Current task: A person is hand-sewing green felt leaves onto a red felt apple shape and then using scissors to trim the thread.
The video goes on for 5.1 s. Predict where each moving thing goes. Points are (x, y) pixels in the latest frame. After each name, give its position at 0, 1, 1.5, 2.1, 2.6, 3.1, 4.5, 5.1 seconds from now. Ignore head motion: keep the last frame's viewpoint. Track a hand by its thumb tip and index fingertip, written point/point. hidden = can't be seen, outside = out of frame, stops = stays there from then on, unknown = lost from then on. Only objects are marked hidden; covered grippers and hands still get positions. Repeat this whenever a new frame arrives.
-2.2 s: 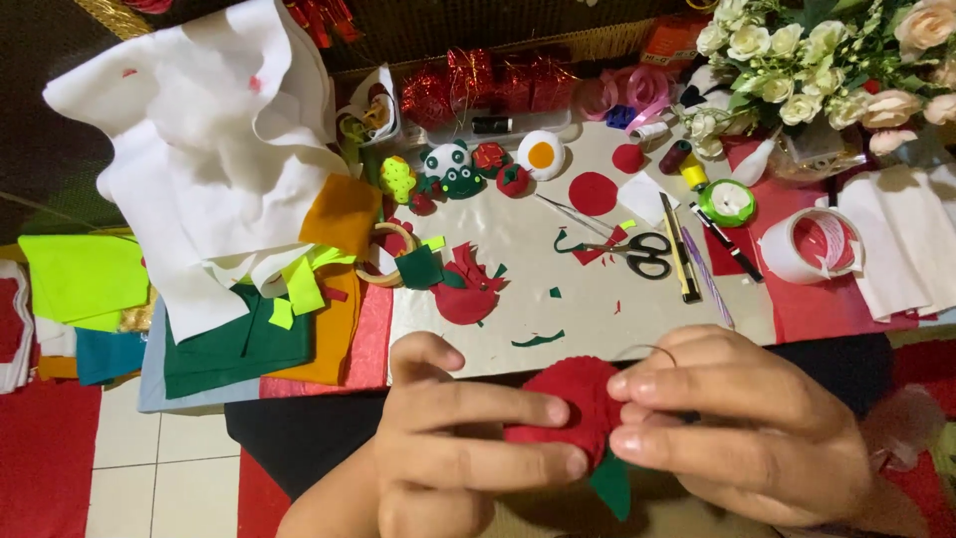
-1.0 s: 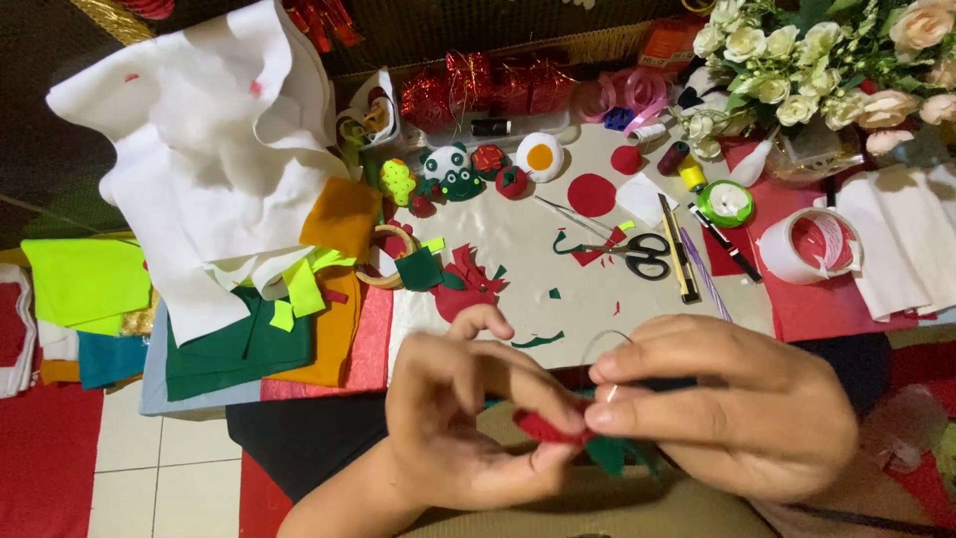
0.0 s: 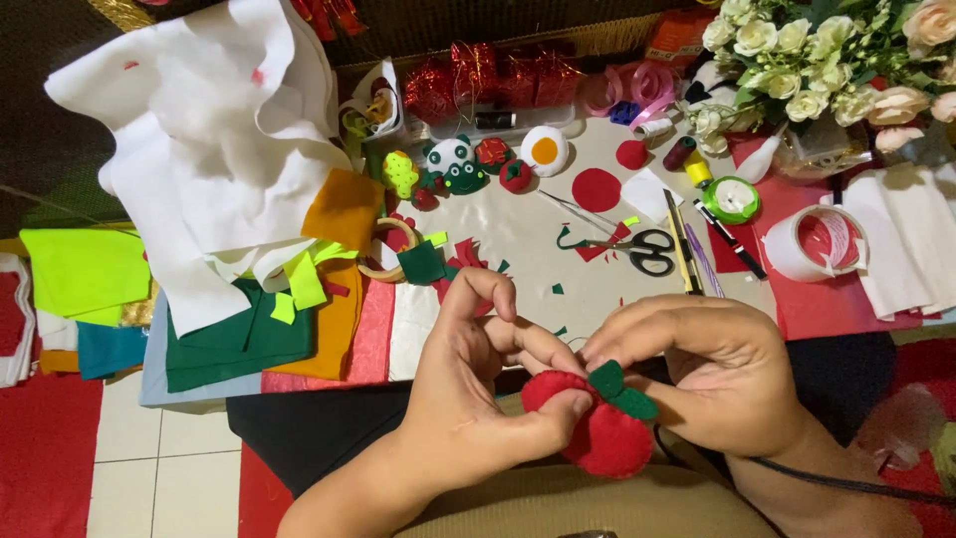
red felt apple with green leaves: (593, 423) (576, 370) (552, 364) (581, 378) (582, 379) (588, 386) (609, 416) (608, 427)
sewing needle with thread: hidden (629, 401) (615, 395) (599, 388) hidden hidden (615, 420) (659, 274)
left hand: (582, 396)/(511, 328) (575, 364)/(490, 318) (549, 360)/(456, 356) (574, 375)/(486, 319) (580, 377)/(490, 325) (589, 393)/(484, 373) (602, 414)/(520, 351) (602, 408)/(530, 336)
right hand: (604, 386)/(605, 375) (666, 429)/(655, 417) outside/(814, 519) (612, 408)/(702, 416) (604, 402)/(700, 408) (612, 410)/(705, 446) (623, 367)/(608, 372) (671, 262)/(663, 266)

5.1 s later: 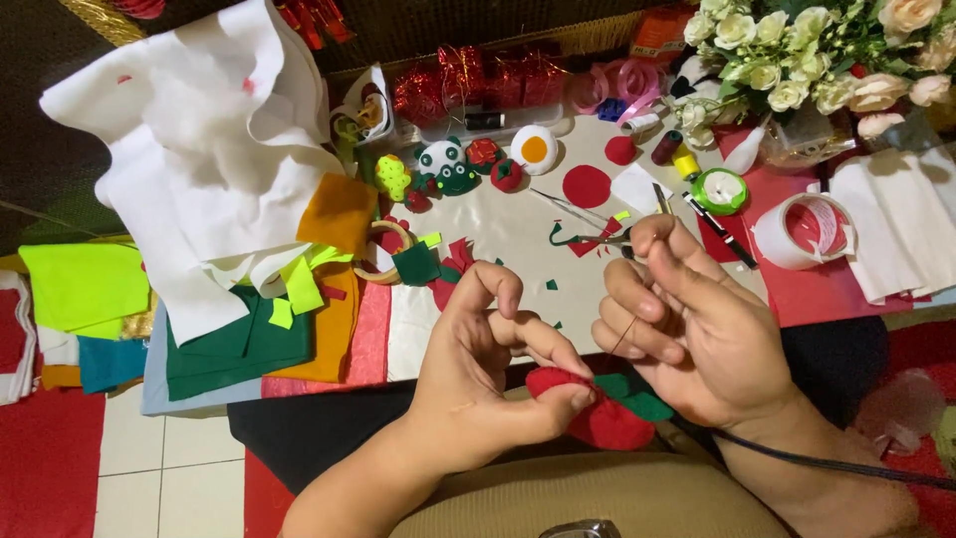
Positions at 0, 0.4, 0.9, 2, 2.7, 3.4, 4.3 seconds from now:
red felt apple with green leaves: (595, 411) (594, 418) (594, 409) (596, 425) (597, 433) (598, 436) (591, 427)
sewing needle with thread: (639, 262) (655, 248) hidden hidden hidden hidden hidden
left hand: (588, 393)/(517, 326) (587, 402)/(515, 331) (581, 402)/(509, 325) (551, 462)/(464, 465) (575, 467)/(462, 435) (543, 459)/(496, 475) (585, 411)/(568, 379)
right hand: (651, 250)/(643, 253) (673, 235)/(661, 236) (647, 293)/(645, 291) (636, 464)/(615, 454) (638, 463)/(613, 442) (637, 476)/(608, 463) (606, 381)/(589, 369)

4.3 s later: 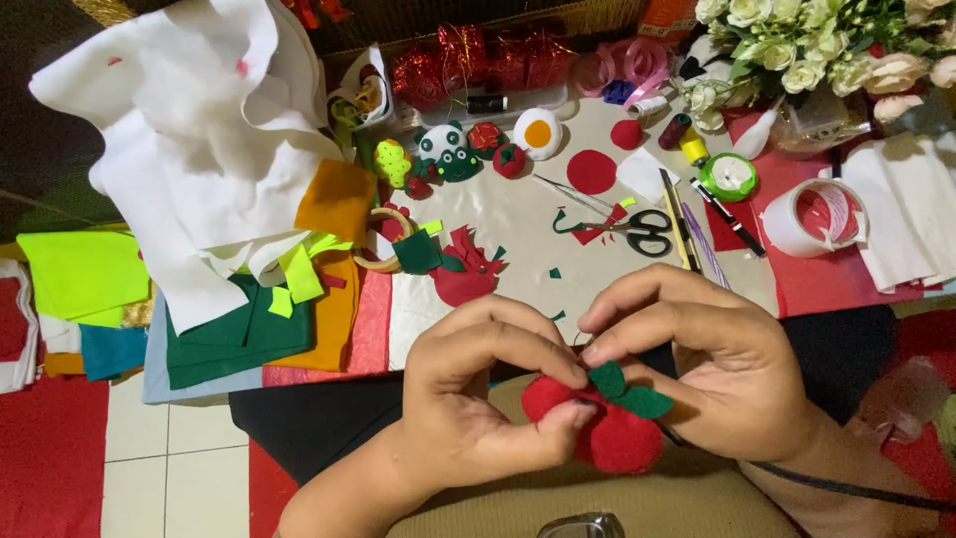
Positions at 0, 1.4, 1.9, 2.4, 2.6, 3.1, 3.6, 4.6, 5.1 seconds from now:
red felt apple with green leaves: (597, 423) (595, 405) (568, 370) (559, 362) (553, 359) (537, 340) (546, 327) (597, 427) (595, 394)
sewing needle with thread: hidden hidden (581, 348) (648, 451) hidden hidden hidden hidden hidden
left hand: (592, 407)/(575, 373) (593, 380)/(573, 353) (584, 375)/(501, 345) (570, 396)/(484, 425) (570, 397)/(472, 429) (556, 376)/(464, 408) (540, 319)/(482, 318) (602, 411)/(598, 381) (588, 365)/(569, 334)
right hand: (613, 374)/(596, 362) (648, 354)/(637, 314) (612, 384)/(592, 374) (694, 489)/(657, 479) (698, 514)/(694, 492) (712, 516)/(697, 494) (709, 465)/(693, 442) (711, 252)/(704, 248) (684, 254)/(689, 240)

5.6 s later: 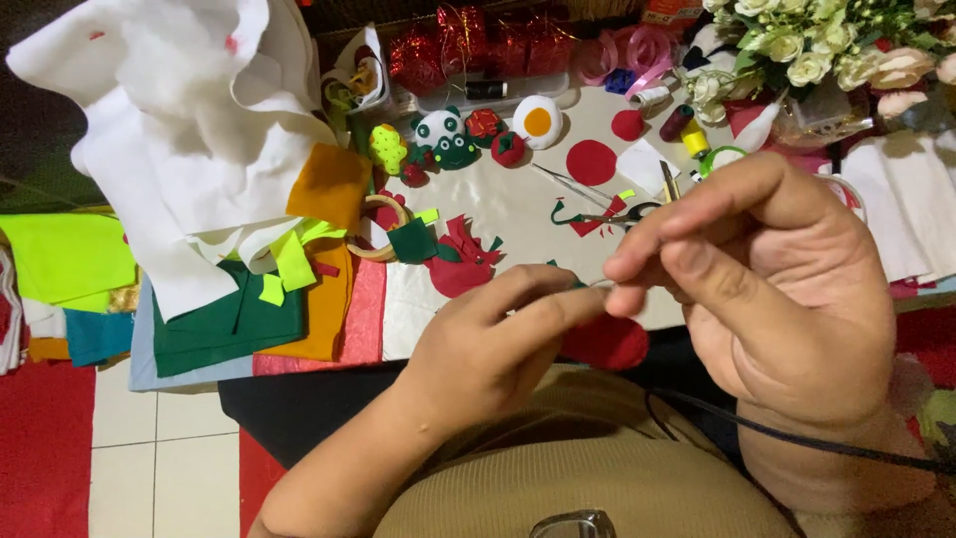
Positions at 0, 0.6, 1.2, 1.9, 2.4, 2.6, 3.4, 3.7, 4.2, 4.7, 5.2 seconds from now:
red felt apple with green leaves: (602, 338) (537, 277) (524, 241) (541, 276) (544, 304) (543, 318) (533, 322) (533, 320) (537, 317) (535, 250) (520, 269)
left hand: (559, 313)/(597, 293) (512, 265)/(514, 250) (512, 260)/(513, 263) (523, 288)/(504, 265) (525, 297)/(496, 250) (526, 307)/(508, 246) (522, 296)/(509, 235) (521, 290)/(494, 239) (522, 294)/(494, 257) (520, 260)/(517, 249) (509, 281)/(511, 281)
right hand: (676, 248)/(671, 230) (538, 214)/(537, 206) (541, 213)/(537, 210) (528, 253)/(527, 233) (530, 283)/(525, 268) (529, 296)/(522, 284) (554, 311)/(538, 292) (545, 311)/(528, 292) (537, 299)/(520, 276) (537, 237)/(520, 235) (525, 275)/(517, 271)

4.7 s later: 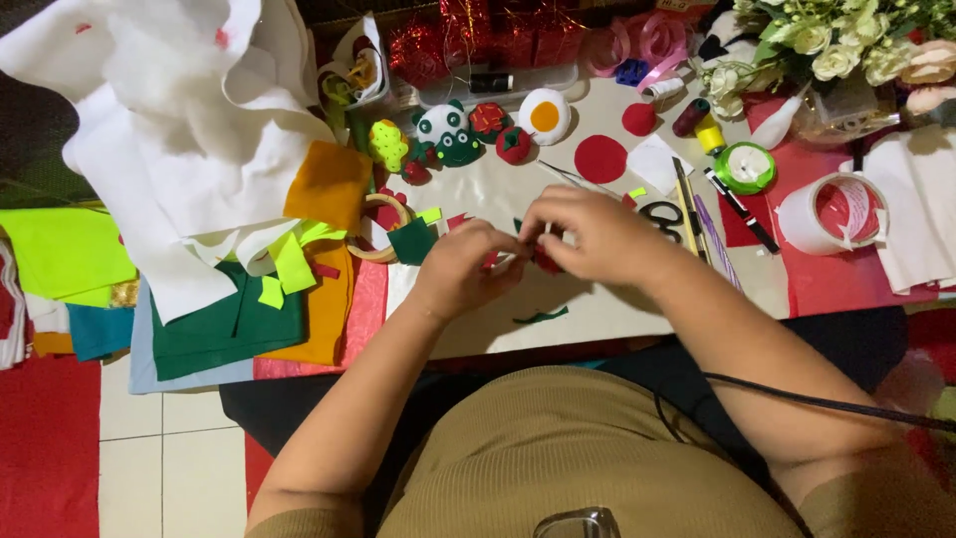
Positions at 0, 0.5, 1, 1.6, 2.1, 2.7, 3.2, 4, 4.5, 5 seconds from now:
red felt apple with green leaves: (541, 256) (525, 275) (523, 285) (515, 288) (505, 293) (547, 326) (536, 366) (533, 361) (524, 358) (509, 333)
left hand: (525, 266)/(522, 254) (514, 287)/(516, 288) (502, 287)/(506, 294) (503, 310)/(508, 297) (495, 311)/(470, 290) (525, 373)/(467, 340) (527, 411)/(450, 359) (512, 387)/(467, 339) (501, 394)/(457, 342) (480, 348)/(444, 305)
right hand: (543, 243)/(526, 240) (530, 281)/(522, 277) (519, 281)/(512, 275) (524, 255)/(521, 256) (527, 262)/(524, 258) (605, 354)/(601, 345) (607, 357)/(614, 347) (590, 300)/(588, 297) (584, 283)/(579, 281) (568, 299)/(565, 294)

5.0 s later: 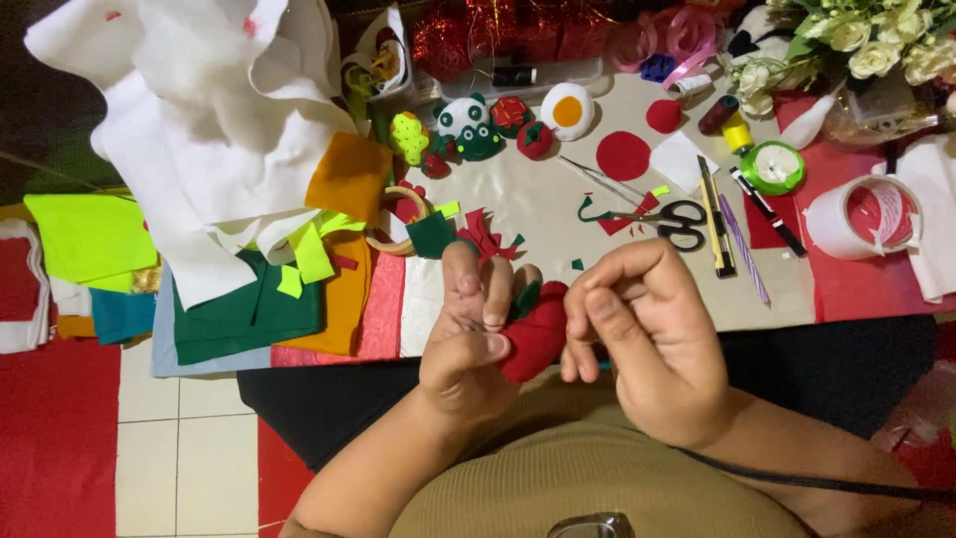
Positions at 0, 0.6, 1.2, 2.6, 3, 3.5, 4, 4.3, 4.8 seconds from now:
red felt apple with green leaves: (533, 330) (523, 322) (536, 314) (557, 302) (577, 318) (630, 384) (613, 350) (621, 363) (650, 409)
left hand: (504, 345)/(469, 300) (495, 340)/(445, 306) (514, 327)/(472, 290) (518, 322)/(470, 264) (536, 334)/(500, 281) (566, 362)/(602, 366) (558, 345)/(599, 305) (566, 355)/(594, 310) (589, 395)/(609, 343)
right hand: (596, 298)/(593, 293) (557, 354)/(551, 344) (592, 307)/(518, 305) (633, 281)/(613, 231) (695, 308)/(804, 282) (660, 257)/(760, 176) (641, 218)/(648, 181) (678, 251)/(679, 222) (683, 266)/(689, 226)

